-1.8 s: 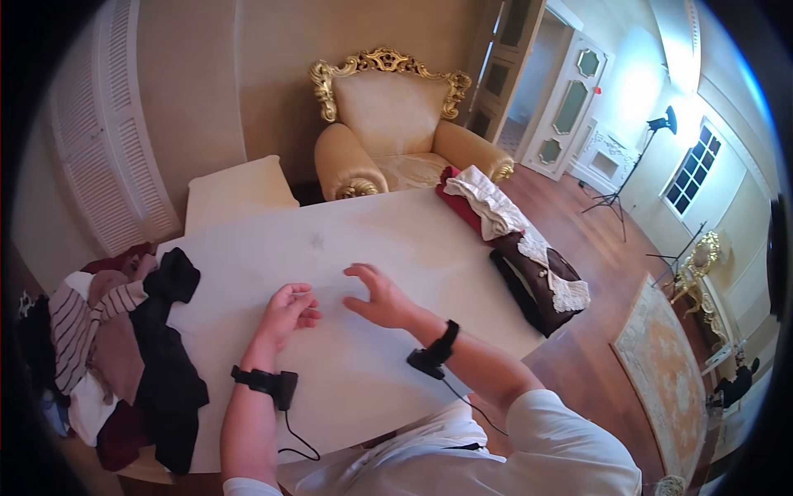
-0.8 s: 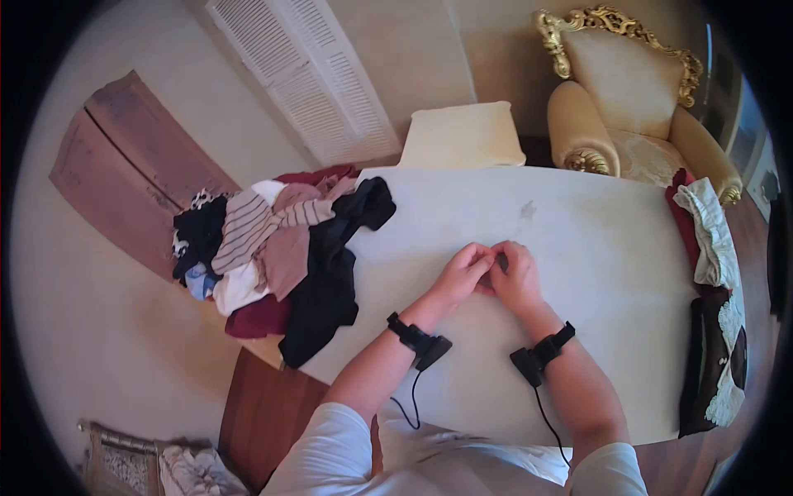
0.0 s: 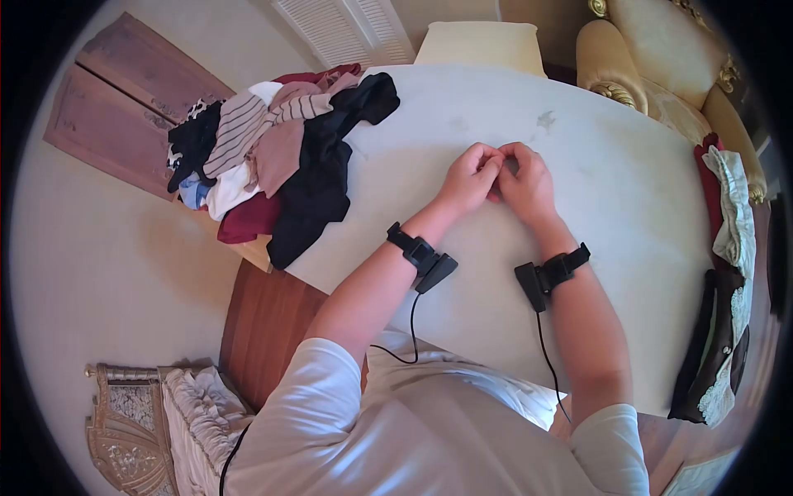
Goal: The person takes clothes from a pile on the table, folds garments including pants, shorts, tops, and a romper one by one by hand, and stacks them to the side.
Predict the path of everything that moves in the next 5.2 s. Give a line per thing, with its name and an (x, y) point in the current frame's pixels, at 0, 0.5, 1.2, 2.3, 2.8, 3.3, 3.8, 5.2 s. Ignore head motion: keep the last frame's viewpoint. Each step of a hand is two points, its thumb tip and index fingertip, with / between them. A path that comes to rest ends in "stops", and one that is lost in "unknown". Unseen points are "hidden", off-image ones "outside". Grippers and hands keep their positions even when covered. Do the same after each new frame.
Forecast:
dusty pink suspender shorts with white buttons: (279, 154) (279, 154) (279, 154) (279, 140) (270, 104) (476, 41) (505, 171) (502, 186)
left hand: (498, 158)/(502, 161) (474, 143)/(475, 140) (458, 136)/(459, 136) (285, 149)/(268, 142) (216, 98)/(222, 92) outside (458, 116)/(449, 101) (506, 142)/(514, 118)
right hand: (503, 164)/(503, 157) (504, 158)/(506, 156) (508, 155)/(508, 155) (510, 154)/(511, 156) (509, 155)/(510, 156) (540, 131)/(530, 139) (582, 131)/(586, 124) (564, 139)/(570, 131)

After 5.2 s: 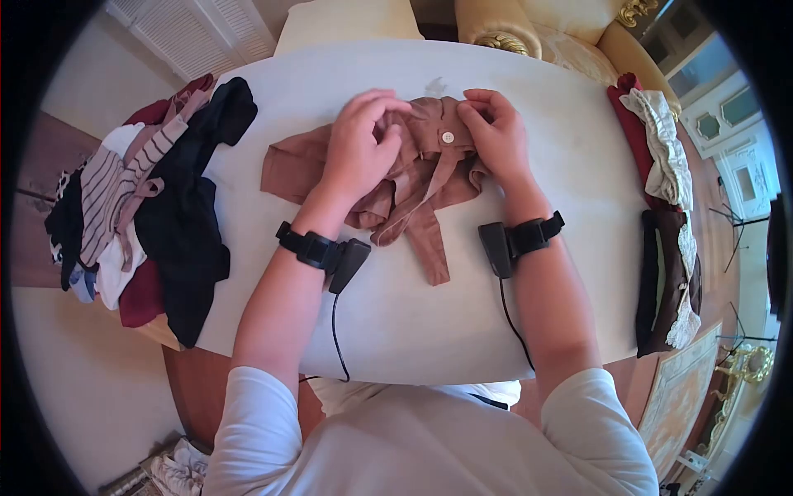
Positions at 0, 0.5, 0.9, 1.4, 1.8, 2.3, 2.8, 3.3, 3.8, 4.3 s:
dusty pink suspender shorts with white buttons: (396, 180) (403, 172) (399, 165) (407, 176) (403, 176) (400, 159) (425, 161) (434, 160) (431, 161) (422, 158)
left hand: (392, 129)/(399, 97) (394, 128)/(388, 115) (330, 82)/(364, 73) (263, 87)/(268, 86) (370, 147)/(356, 113) (362, 156)/(327, 122) (346, 186)/(340, 133) (370, 180)/(360, 164) (370, 192)/(356, 173) (333, 177)/(309, 172)
right hand: (464, 109)/(468, 98) (470, 94)/(469, 89) (455, 111)/(450, 102) (502, 105)/(507, 95) (464, 124)/(463, 101) (477, 122)/(476, 96) (491, 140)/(476, 117) (508, 114)/(504, 98) (501, 117)/(499, 102) (497, 118)/(497, 102)

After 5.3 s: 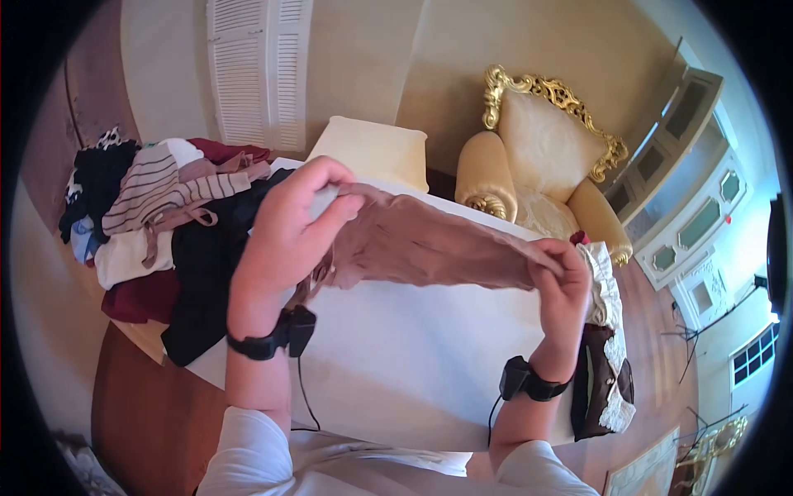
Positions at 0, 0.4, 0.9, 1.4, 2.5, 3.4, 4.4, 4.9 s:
dusty pink suspender shorts with white buttons: (421, 246) (450, 314) (455, 294) stops
left hand: (357, 200)/(349, 190) (390, 226)/(390, 213) (375, 261)/(375, 245) (384, 290)/(368, 282) (387, 285)/(371, 277) (428, 361)/(424, 346) (422, 381)/(425, 364) (422, 381)/(423, 364)
right hand: (538, 261)/(533, 248) (563, 248)/(563, 235) (469, 299)/(469, 271) (452, 305)/(459, 290) (449, 298)/(450, 291) (474, 275)/(487, 255) (483, 269)/(489, 256) (483, 266)/(490, 255)

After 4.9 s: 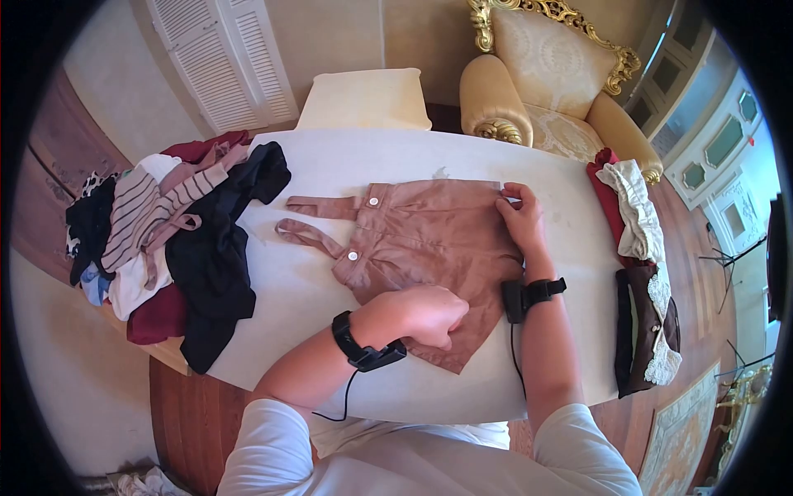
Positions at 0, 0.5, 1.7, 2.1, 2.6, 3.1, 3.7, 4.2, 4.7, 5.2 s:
dusty pink suspender shorts with white buttons: (434, 252) (434, 252) (439, 229) (446, 215) (462, 251) (449, 256) (447, 244) (440, 245) stops
right hand: (500, 202)/(506, 188) (499, 202)/(506, 188) (439, 279)/(434, 269) (518, 215)/(507, 193) (611, 235)/(618, 201) (534, 181)/(548, 153) (414, 279)/(395, 244) (411, 296)/(391, 291) (419, 253)/(402, 232) (418, 260)/(410, 241)

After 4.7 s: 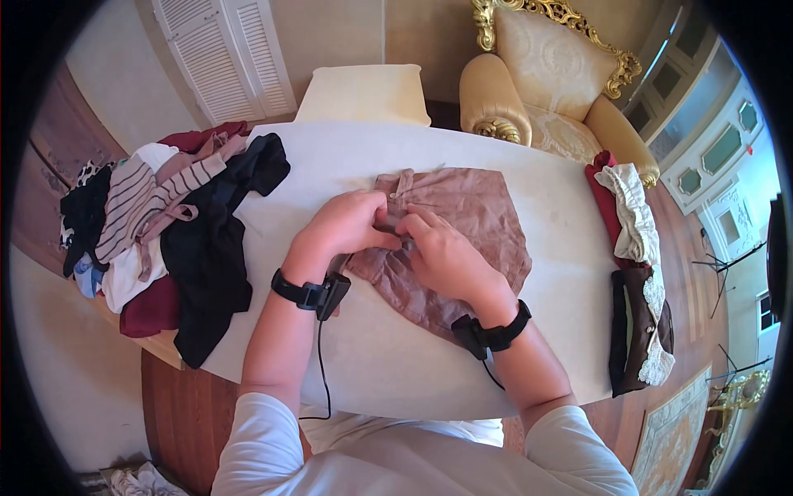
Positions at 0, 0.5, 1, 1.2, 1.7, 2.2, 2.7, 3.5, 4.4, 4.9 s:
dusty pink suspender shorts with white buttons: (442, 244) (440, 245) (438, 246) (439, 246) (443, 247) (446, 246) (442, 249) (437, 242) (443, 232) (438, 227)
left hand: (390, 242)/(374, 220) (368, 232)/(363, 222) (378, 224)/(361, 225) (385, 221)/(367, 222) (384, 215)/(373, 219) (391, 226)/(388, 208) (390, 244)/(380, 228) (421, 284)/(416, 272) (475, 266)/(478, 268) (452, 234)/(443, 227)
right hand: (420, 248)/(403, 227) (418, 255)/(410, 236) (423, 246)/(419, 238) (431, 248)/(423, 239) (441, 250)/(434, 243) (446, 247)/(435, 229) (463, 251)/(456, 227) (449, 336)/(454, 312) (495, 270)/(494, 243) (502, 248)/(496, 231)

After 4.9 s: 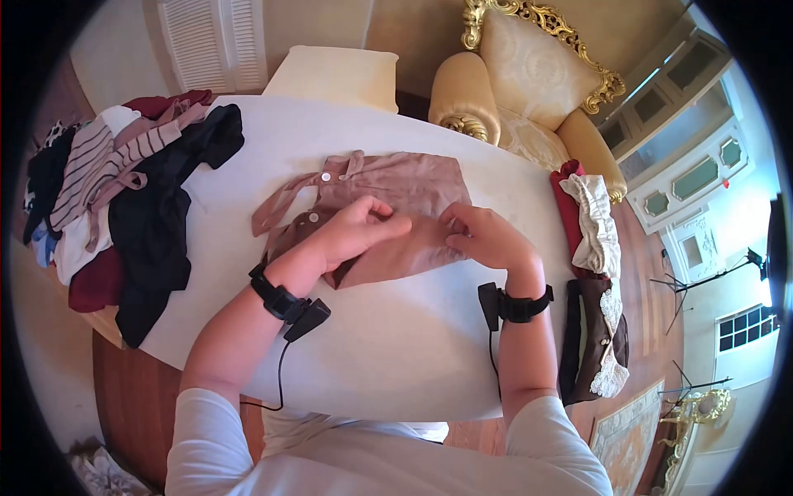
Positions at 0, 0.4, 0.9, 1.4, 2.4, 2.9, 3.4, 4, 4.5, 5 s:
dusty pink suspender shorts with white buttons: (387, 216) (388, 218) (389, 218) (393, 246) (386, 257) (384, 257) (384, 255) (378, 253) stops
left hand: (400, 224)/(392, 216) (395, 253)/(394, 224) (397, 260)/(398, 251) (389, 291)/(394, 268) (395, 269)/(382, 257) (395, 266)/(383, 256) (374, 245)/(365, 238) (365, 235)/(356, 232) (364, 235)/(353, 230) (384, 244)/(389, 226)
right hand: (453, 244)/(449, 226) (447, 254)/(448, 239) (444, 255)/(448, 243) (457, 235)/(468, 226) (434, 229)/(445, 222) (438, 260)/(441, 247) (454, 255)/(459, 245) (448, 282)/(446, 259) (452, 282)/(458, 261) (440, 250)/(443, 233)

